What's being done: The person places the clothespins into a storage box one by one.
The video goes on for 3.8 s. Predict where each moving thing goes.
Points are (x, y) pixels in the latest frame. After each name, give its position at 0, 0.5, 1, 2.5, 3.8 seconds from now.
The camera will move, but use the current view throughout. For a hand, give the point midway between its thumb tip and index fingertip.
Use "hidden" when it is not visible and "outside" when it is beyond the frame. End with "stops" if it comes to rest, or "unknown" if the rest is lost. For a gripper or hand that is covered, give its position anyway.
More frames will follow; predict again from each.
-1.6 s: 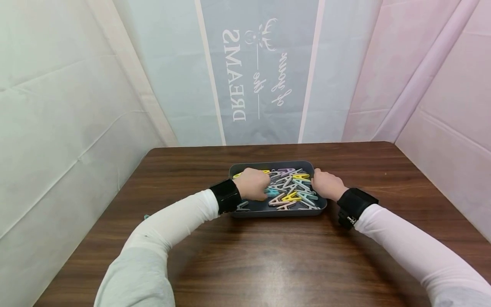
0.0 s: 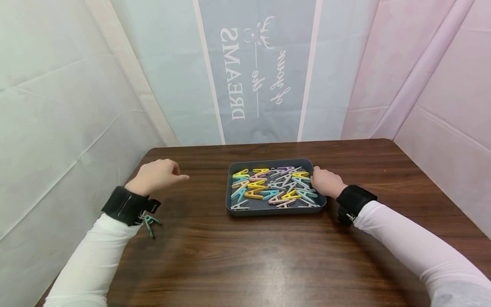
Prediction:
teal green clothespin: (150, 223) (150, 223) (150, 223) (189, 188) (264, 204)
left hand: (184, 180) (154, 207) (151, 228) (187, 197) (261, 207)

